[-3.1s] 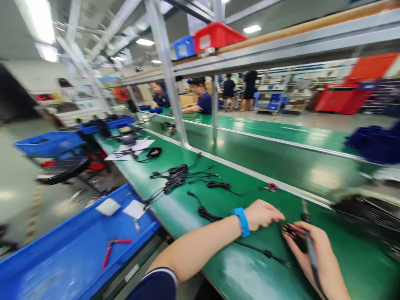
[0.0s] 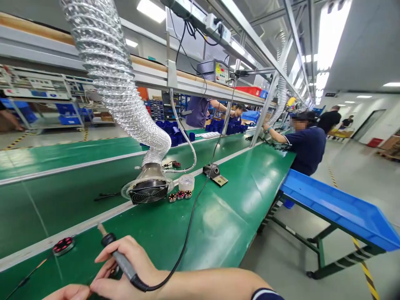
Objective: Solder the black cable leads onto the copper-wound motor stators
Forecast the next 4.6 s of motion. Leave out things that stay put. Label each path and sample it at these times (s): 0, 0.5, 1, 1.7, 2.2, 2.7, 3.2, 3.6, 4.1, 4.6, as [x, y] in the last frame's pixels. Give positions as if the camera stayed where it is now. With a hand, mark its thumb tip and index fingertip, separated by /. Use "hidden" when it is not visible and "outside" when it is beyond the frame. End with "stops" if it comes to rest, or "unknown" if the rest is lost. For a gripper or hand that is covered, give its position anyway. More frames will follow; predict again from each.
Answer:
grey soldering iron: [122, 261] [124, 260] [126, 258] [119, 265] [116, 272] [114, 275] [128, 248] [136, 251] stops
copper-wound motor stator: [114, 270] hidden hidden [98, 281] [97, 282] [95, 284] [101, 281] stops

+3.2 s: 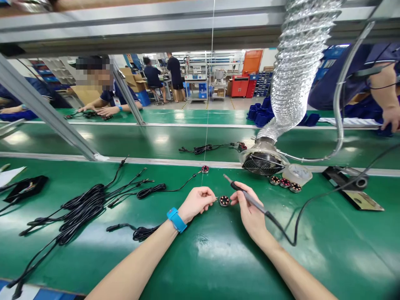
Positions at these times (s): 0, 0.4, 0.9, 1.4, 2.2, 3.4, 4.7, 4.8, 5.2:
grey soldering iron: [246, 195] [252, 202] [249, 202] [252, 202] [238, 199] [230, 203] [255, 206] stops
right hand: [240, 191]/[236, 185] [241, 195]/[234, 198] [237, 197]/[231, 200] [241, 195]/[234, 198] [230, 194]/[225, 188] [224, 201]/[219, 192] [242, 198]/[235, 204] stops

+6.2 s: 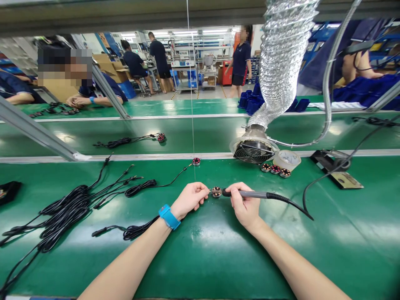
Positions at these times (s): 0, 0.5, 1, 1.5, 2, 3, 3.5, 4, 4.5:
grey soldering iron: [246, 193] [244, 194] [247, 193] [238, 193] [228, 193] [221, 195] [214, 198] [226, 192] [225, 191]
left hand: [212, 190]/[207, 195] [211, 191]/[208, 196] [211, 190]/[207, 197] [212, 190]/[208, 197] [212, 190]/[208, 196] [218, 195]/[211, 200] [219, 192]/[210, 201] [215, 192]/[210, 200] [215, 194]/[210, 202]
right hand: [233, 188]/[226, 193] [231, 189]/[225, 193] [235, 188]/[229, 192] [228, 187]/[223, 184] [220, 189]/[215, 179] [215, 196]/[209, 182] [213, 199]/[205, 188] [220, 193]/[215, 179] [217, 192]/[213, 180]

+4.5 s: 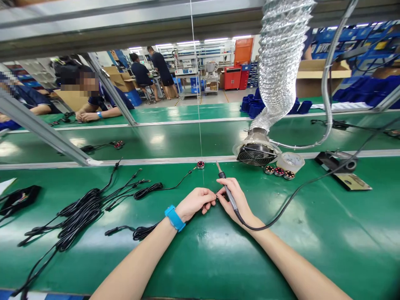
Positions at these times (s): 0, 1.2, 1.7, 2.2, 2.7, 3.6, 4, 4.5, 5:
grey soldering iron: [229, 193] [251, 206] [251, 206] [253, 203] [241, 196] [231, 191] stops
right hand: [222, 194]/[217, 182] [241, 193]/[232, 207] [241, 192]/[232, 206] [247, 189]/[235, 201] [232, 187]/[227, 185] [223, 197]/[222, 180] stops

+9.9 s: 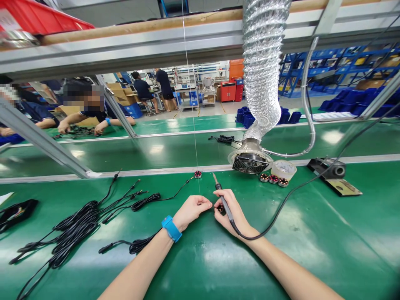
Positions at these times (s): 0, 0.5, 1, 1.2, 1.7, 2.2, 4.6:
grey soldering iron: [225, 204] [225, 205] [226, 208] [226, 209] [224, 210] [225, 204] [241, 199]
copper-wound motor stator: [221, 209] [222, 209] [222, 210] [221, 210] [220, 211] [213, 207] hidden
left hand: [215, 204]/[211, 208] [213, 202]/[207, 208] [214, 205]/[211, 209] [214, 206]/[212, 209] [213, 209]/[213, 214] [213, 199]/[212, 207] [233, 151]/[232, 151]
right hand: [219, 210]/[214, 194] [219, 210]/[214, 195] [217, 206]/[215, 195] [216, 207]/[215, 196] [216, 209]/[213, 199] [218, 202]/[215, 197] [237, 195]/[233, 184]

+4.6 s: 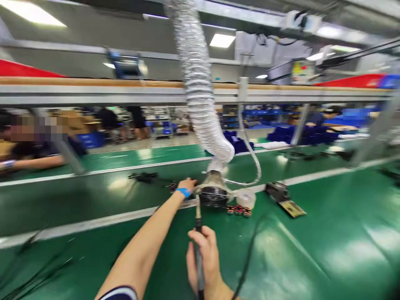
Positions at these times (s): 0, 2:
grey soldering iron: [199, 250] [189, 263]
left hand: [198, 186]/[197, 185] [89, 218]/[88, 219]
right hand: [196, 244]/[189, 233] [177, 268]/[180, 248]

